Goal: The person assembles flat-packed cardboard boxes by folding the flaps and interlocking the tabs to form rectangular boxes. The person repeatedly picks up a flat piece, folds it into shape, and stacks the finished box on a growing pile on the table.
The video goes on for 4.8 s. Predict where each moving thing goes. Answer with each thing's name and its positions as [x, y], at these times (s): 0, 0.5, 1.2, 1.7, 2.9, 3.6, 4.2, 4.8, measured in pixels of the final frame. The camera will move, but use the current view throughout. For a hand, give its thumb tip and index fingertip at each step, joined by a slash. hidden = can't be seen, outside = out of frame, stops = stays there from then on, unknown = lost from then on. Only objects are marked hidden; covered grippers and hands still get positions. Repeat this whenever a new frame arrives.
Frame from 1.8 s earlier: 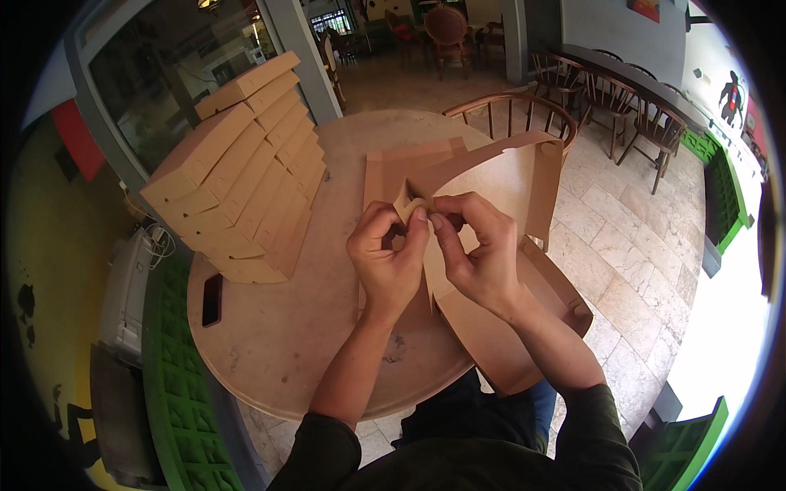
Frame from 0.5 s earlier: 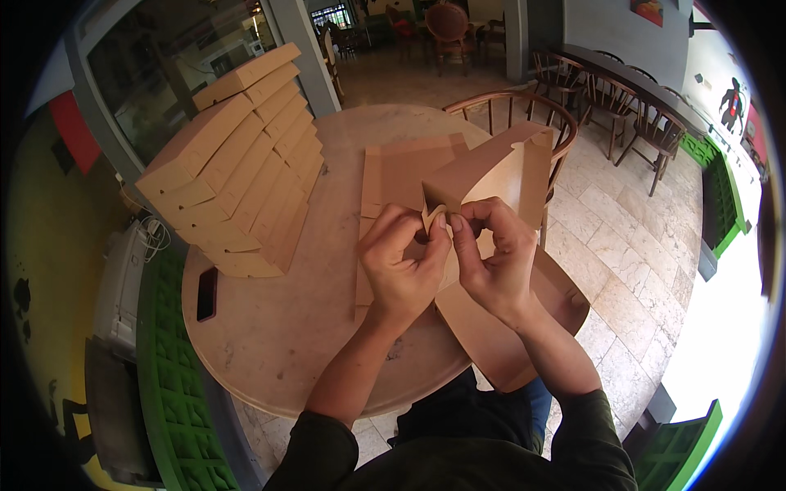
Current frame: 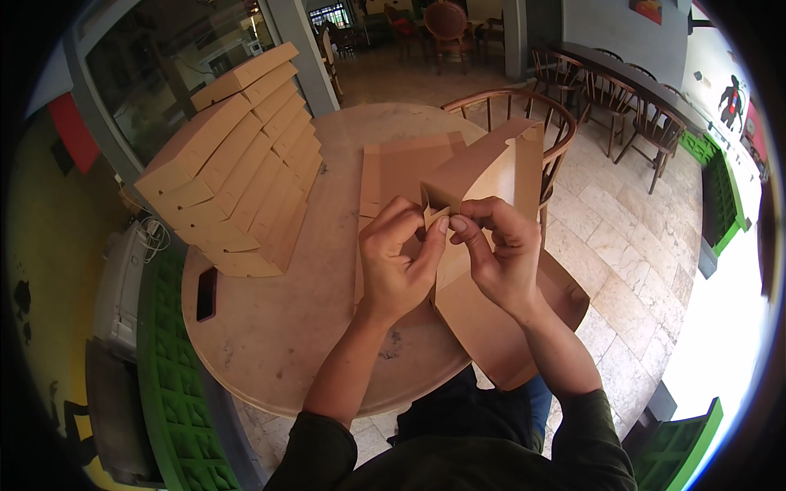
brown cardboard pizza box: [494, 252] [493, 254] [501, 245] [478, 250] [461, 287] [459, 287] [456, 282] [456, 252]
left hand: [442, 220]/[434, 228] [436, 220]/[427, 230] [438, 205]/[411, 172] [394, 206]/[381, 164] [420, 351]/[411, 308] [415, 326]/[401, 306] [418, 313]/[391, 270] [390, 317]/[356, 269]
right hand: [455, 218]/[456, 216] [455, 207]/[450, 212] [434, 212]/[433, 213] [540, 184]/[551, 153] [525, 343]/[532, 312] [522, 326]/[530, 301] [536, 335]/[545, 290] [530, 333]/[552, 277]

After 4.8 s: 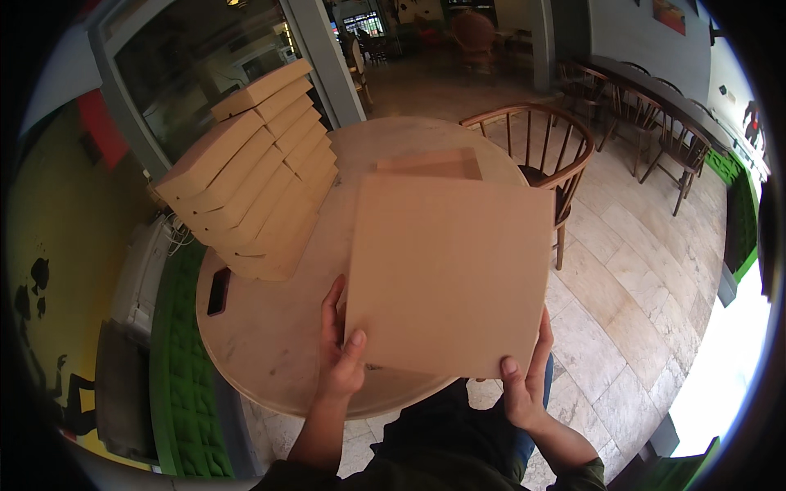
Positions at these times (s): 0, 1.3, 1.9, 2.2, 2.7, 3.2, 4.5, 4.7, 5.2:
brown cardboard pizza box: [448, 273] [215, 132] [204, 135] stops
brown cardboard pizza box: [430, 164] [430, 164] [409, 244] [410, 247] [448, 269] [447, 270] [435, 269] stops
left hand: [362, 331]/[342, 283] [150, 156]/[156, 168] [281, 269]/[275, 257] [356, 291]/[378, 303] [436, 349]/[438, 355] [453, 363]/[450, 371] [445, 371]/[438, 361] [446, 389]/[449, 369] [440, 395]/[441, 385]
right hand: [504, 363]/[538, 307] [486, 364]/[500, 317] [448, 339]/[440, 320] [484, 332]/[462, 316] [471, 364]/[471, 358] [476, 378]/[469, 360] [453, 367]/[455, 367] [448, 366]/[450, 368] [449, 370]/[451, 375]

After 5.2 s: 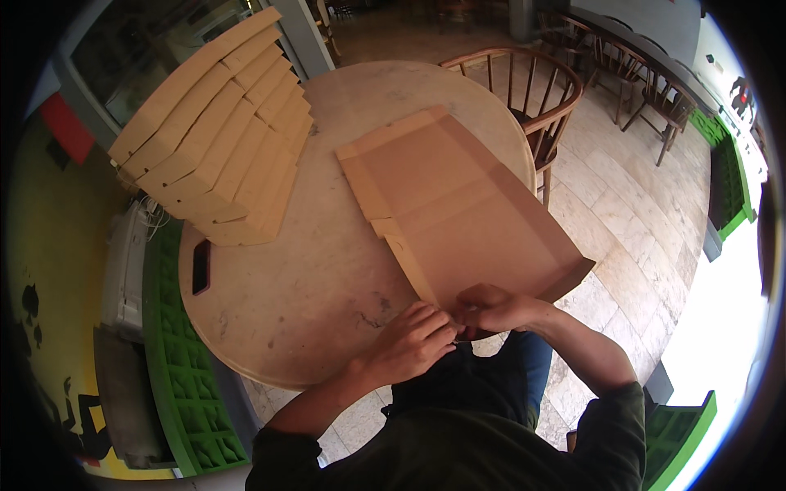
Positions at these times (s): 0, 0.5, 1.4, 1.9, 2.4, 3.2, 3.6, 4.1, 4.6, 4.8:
brown cardboard pizza box: [454, 209] [449, 217] [442, 203] [443, 200] [443, 197] [444, 197] [443, 197] [449, 217] [437, 224] [435, 219]
left hand: [452, 348]/[453, 337] [451, 349]/[440, 340] [439, 297]/[430, 302] [437, 297]/[431, 301] [439, 294]/[435, 298] [447, 294]/[449, 293] [442, 294]/[445, 295] [447, 342]/[431, 336] [518, 259]/[501, 244] [498, 239]/[494, 232]
right hand: [458, 319]/[459, 324] [565, 260]/[572, 254] [466, 299]/[465, 302] [450, 301]/[457, 308] [449, 299]/[459, 309] [454, 298]/[458, 309] [459, 294]/[458, 310] [483, 266]/[483, 280] [488, 281]/[483, 280] [490, 274]/[486, 272]

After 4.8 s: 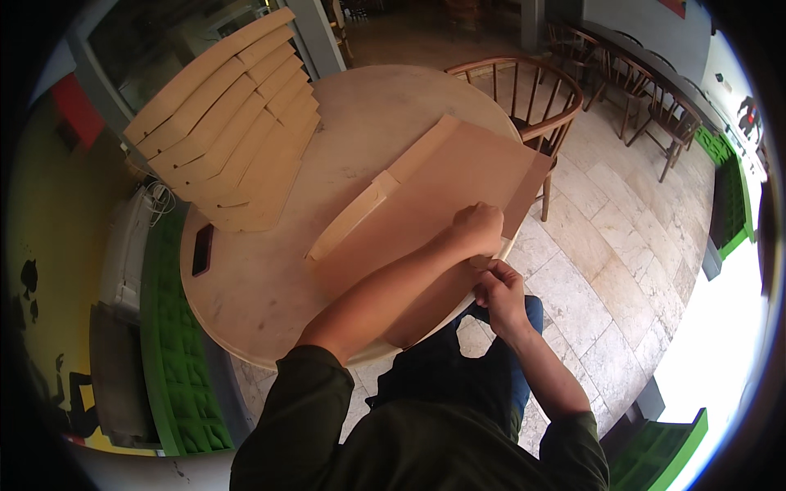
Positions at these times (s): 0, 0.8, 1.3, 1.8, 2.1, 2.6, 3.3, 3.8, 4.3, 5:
brown cardboard pizza box: [427, 215] [407, 188] [382, 250] [386, 247] [385, 241] [389, 243] [402, 231] [399, 216] [400, 214] [414, 213]
left hand: [488, 239]/[485, 232] [464, 228]/[464, 227] [452, 241]/[454, 240] [459, 238]/[463, 237] [476, 230]/[476, 243] [453, 229]/[459, 229] [480, 250]/[478, 244] [427, 227]/[427, 221] [416, 204]/[416, 188] [432, 204]/[424, 206]
right hand: [478, 271]/[474, 268] [479, 235]/[476, 246] [477, 246]/[474, 257] [475, 244]/[472, 255] [486, 237]/[479, 247] [480, 249]/[480, 244] [488, 264]/[517, 226] [487, 255]/[479, 230] [467, 231]/[468, 221] [453, 209]/[462, 202]

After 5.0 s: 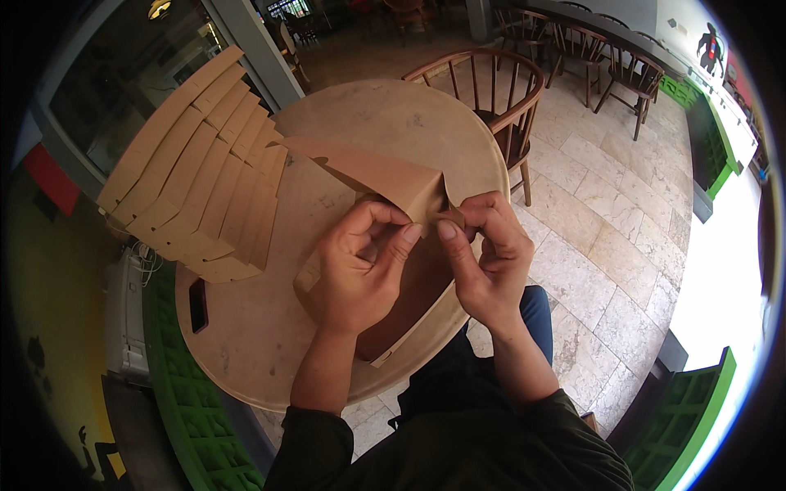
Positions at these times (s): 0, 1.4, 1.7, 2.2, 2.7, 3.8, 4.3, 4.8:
brown cardboard pizza box: [399, 239] [397, 248] [387, 242] [409, 248] [444, 246] [445, 232] [442, 230] [449, 232]
left hand: [416, 227]/[407, 230] [415, 233]/[424, 202] [432, 254]/[438, 218] [357, 234]/[335, 230] [375, 267]/[371, 274] [384, 266]/[383, 270] [387, 265]/[389, 270] [394, 264]/[387, 272]
right hand: [438, 226]/[446, 218] [416, 263]/[451, 220] [417, 267]/[457, 198] [497, 149]/[494, 114] [400, 235]/[389, 218] [399, 262]/[393, 259] [399, 273]/[389, 268] [396, 267]/[401, 275]

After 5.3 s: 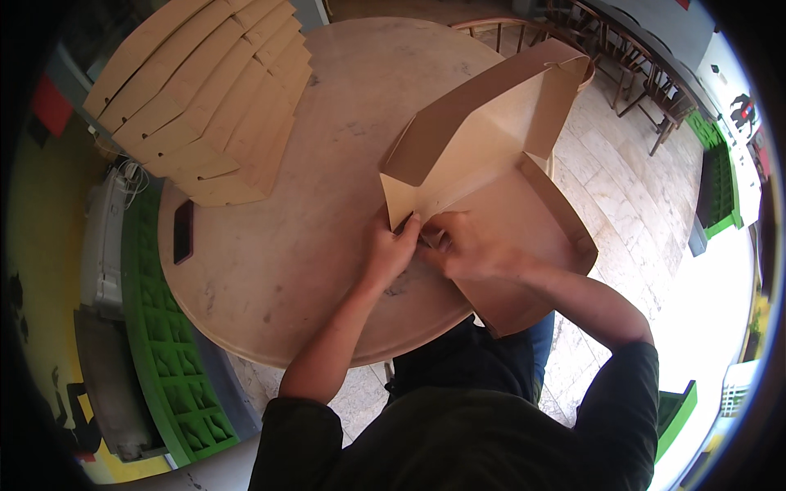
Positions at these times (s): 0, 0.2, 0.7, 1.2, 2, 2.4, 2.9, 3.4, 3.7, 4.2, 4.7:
brown cardboard pizza box: [489, 190] [481, 189] [487, 204] [494, 186] [510, 190] [511, 187] [514, 186] [512, 186] [509, 181] [494, 180] [465, 155]
left hand: [414, 217]/[415, 210] [415, 215]/[414, 213] [387, 124]/[379, 123] [401, 109]/[383, 123] [428, 120]/[415, 135] [437, 123]/[422, 139] [448, 129]/[433, 145] [454, 127]/[426, 132] [451, 114]/[401, 69] [395, 111]/[368, 56] [366, 92]/[373, 44]
right hand: [428, 244]/[432, 236] [423, 241]/[419, 236] [465, 99]/[476, 121] [444, 104]/[468, 89] [464, 126]/[464, 113] [466, 131]/[469, 117] [470, 141]/[472, 127] [459, 119]/[452, 119] [448, 120]/[442, 123] [565, 83]/[587, 48] [574, 99]/[553, 54]

